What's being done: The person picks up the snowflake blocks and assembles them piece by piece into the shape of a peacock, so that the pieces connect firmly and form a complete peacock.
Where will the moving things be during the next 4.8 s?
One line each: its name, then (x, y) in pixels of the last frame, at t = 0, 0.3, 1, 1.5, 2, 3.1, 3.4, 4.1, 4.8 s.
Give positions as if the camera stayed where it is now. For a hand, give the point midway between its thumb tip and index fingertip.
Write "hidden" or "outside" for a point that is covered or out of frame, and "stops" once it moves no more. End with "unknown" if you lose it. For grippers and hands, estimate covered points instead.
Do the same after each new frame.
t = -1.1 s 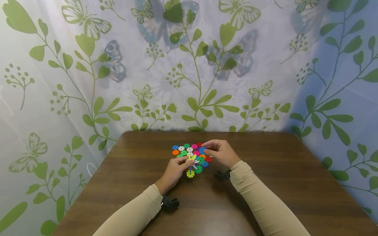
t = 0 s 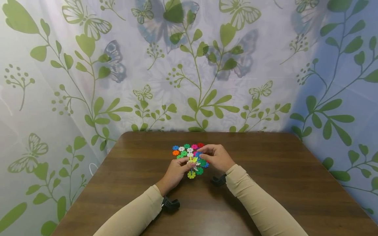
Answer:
blue snowflake block: (199, 155) (199, 156) (195, 152) (195, 152) (196, 153) (203, 161) (203, 162) (204, 164) hidden
white snowflake block: (212, 154) (212, 154) (212, 154) (215, 159) (217, 159) (197, 154) (198, 155) (196, 158) (197, 159)
left hand: (198, 162) (199, 163) (194, 157) (194, 158) (196, 158) (200, 166) (201, 166) (200, 168) (202, 170)
right hand: (201, 155) (201, 154) (217, 153) (218, 160) (218, 159) (200, 153) (200, 154) (197, 158) (198, 158)

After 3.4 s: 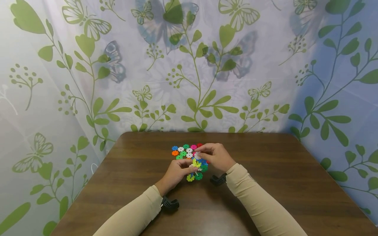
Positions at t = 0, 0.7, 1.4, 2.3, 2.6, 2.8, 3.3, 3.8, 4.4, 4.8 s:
multicolored snowflake block assembly: (196, 168) (196, 169) (198, 170) (187, 155) (183, 155) stops
blue snowflake block: (202, 162) (203, 164) hidden (186, 145) (176, 149) stops
white snowflake block: (197, 155) (195, 158) (196, 159) (177, 146) (172, 155) stops
red snowflake block: hidden hidden hidden (209, 160) (211, 162) (211, 156) (200, 157) stops
left hand: (200, 166) (200, 168) (201, 170) (185, 154) stops
right hand: (199, 154) (197, 158) (197, 158) (212, 164) (211, 164) (210, 159) (202, 157) stops

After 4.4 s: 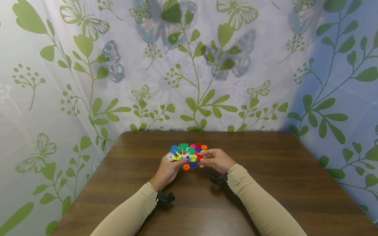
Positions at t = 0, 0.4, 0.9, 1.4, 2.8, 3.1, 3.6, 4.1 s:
right hand: (202, 159) (201, 158) (199, 158) (210, 162) (204, 160) (203, 159) stops

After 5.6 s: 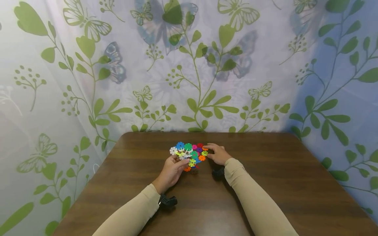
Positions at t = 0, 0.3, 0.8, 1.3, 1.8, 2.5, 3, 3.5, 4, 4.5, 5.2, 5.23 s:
multicolored snowflake block assembly: (185, 155) (185, 155) (185, 155) (185, 155) (183, 156) (181, 156) (180, 157) (179, 158) stops
blue snowflake block: (180, 146) (181, 146) (181, 147) (181, 146) (178, 148) (175, 148) (175, 150) (174, 149) stops
white snowflake block: (174, 151) (174, 151) (174, 151) (174, 151) (171, 152) (169, 154) (168, 156) (166, 154) stops
orange snowflake block: (205, 149) (205, 149) (210, 154) (212, 152) (198, 156) (196, 158) (194, 159) (189, 162) stops
right hand: (208, 152) (209, 153) (212, 156) (214, 152) (202, 156) (200, 158) (198, 159) (194, 162) (193, 161) (193, 161) (209, 158) (209, 159)

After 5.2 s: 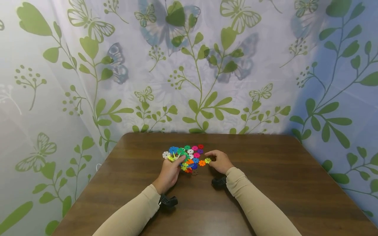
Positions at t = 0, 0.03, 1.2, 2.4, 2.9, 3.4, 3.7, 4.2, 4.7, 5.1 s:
yellow snowflake block: (207, 161) (207, 161) (207, 160) (194, 160) (194, 161) (193, 162) (194, 160) (190, 158) stops
right hand: (210, 159) (210, 159) (208, 161) (198, 161) (199, 162) (197, 162) (198, 160) (206, 159) (206, 166) (206, 169)

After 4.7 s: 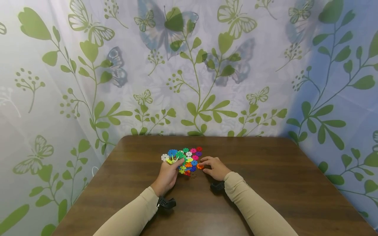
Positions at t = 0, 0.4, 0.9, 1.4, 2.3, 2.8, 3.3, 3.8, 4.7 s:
orange snowflake block: (200, 167) (202, 170) (202, 172) (200, 162) (195, 163) (194, 163) (194, 161) stops
right hand: (204, 168) (205, 171) (204, 173) (202, 162) (196, 163) (195, 163) (195, 160) (200, 165) (196, 178)

